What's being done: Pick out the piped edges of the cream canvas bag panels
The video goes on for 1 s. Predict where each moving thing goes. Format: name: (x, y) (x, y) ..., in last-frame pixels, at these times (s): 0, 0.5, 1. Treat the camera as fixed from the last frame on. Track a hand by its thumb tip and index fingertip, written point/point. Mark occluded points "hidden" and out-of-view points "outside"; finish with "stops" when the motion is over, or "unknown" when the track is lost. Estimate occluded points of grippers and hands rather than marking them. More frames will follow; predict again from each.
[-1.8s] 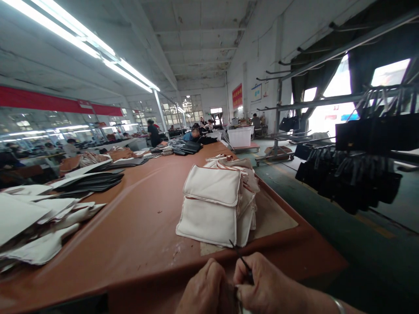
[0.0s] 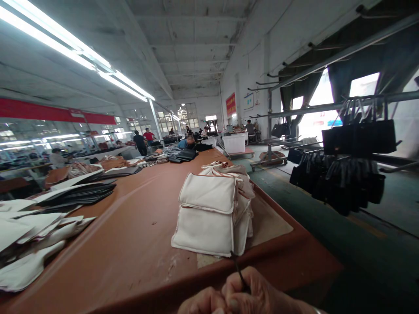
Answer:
thin metal awl with red handle: (243, 280) (179, 249) (228, 171)
cream canvas bag panel: (228, 311) (175, 257) (207, 155)
right hand: (230, 307)/outside (171, 252)/(179, 258) (217, 160)/(218, 163)

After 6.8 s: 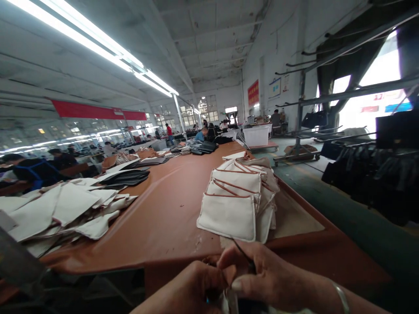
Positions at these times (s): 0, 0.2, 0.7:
thin metal awl with red handle: (245, 256) (247, 262) (253, 259)
cream canvas bag panel: (227, 295) (231, 291) (242, 287)
right hand: (239, 292)/(228, 272) (241, 305)/(242, 290) (246, 287)/(248, 288)

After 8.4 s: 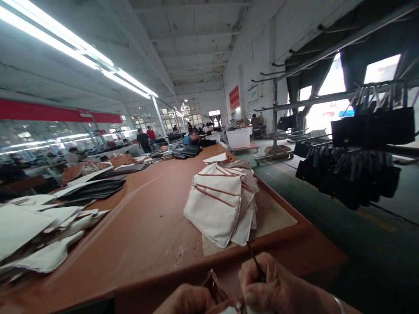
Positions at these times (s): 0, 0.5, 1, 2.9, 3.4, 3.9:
thin metal awl with red handle: (257, 264) (210, 271) (230, 250) (235, 285) (203, 247) (220, 152)
cream canvas bag panel: (224, 300) (189, 312) (194, 309) (212, 291) (187, 263) (194, 145)
right hand: (247, 300)/(252, 302) outside/(210, 296) (219, 290)/(213, 275) (225, 309)/outside (192, 295)/(191, 259) (209, 145)/(210, 145)

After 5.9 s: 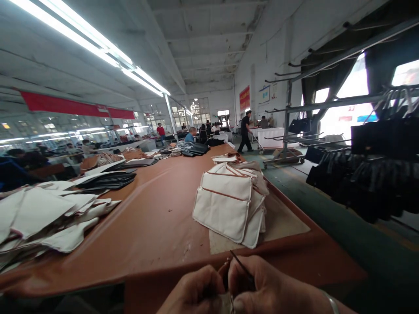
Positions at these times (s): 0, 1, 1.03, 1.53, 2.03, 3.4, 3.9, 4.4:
thin metal awl with red handle: (243, 267) (247, 264) (247, 265) (246, 267) (249, 268) (257, 285) (258, 275) (241, 253)
cream canvas bag panel: (226, 292) (241, 300) (241, 301) (242, 307) (239, 301) (243, 302) (237, 312) (227, 311)
left hand: (230, 301)/(219, 305) (242, 297)/(228, 309) (242, 299)/(228, 310) (246, 303)/(227, 309) (245, 301)/outside unknown
right hand: outside/(236, 296) (241, 292)/(244, 297) (240, 292)/(244, 297) (237, 294)/(242, 296) (244, 302)/(244, 300) outside outside (232, 298)/(221, 260)

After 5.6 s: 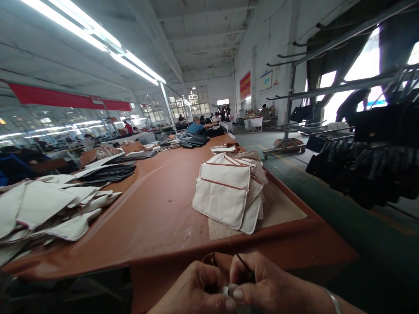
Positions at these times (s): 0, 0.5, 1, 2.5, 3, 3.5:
thin metal awl with red handle: (245, 264) (246, 261) (253, 269) (253, 274) (208, 232) hidden
cream canvas bag panel: (225, 283) (228, 279) (227, 284) (226, 296) (192, 259) hidden
left hand: (237, 306)/(222, 310) (236, 293)/(231, 305) (231, 276)/(221, 301) (228, 313)/outside unknown
right hand: (235, 305)/(240, 292) (238, 299)/(240, 284) (239, 288)/(242, 291) (243, 312)/(251, 312) (196, 277)/(198, 247) unknown

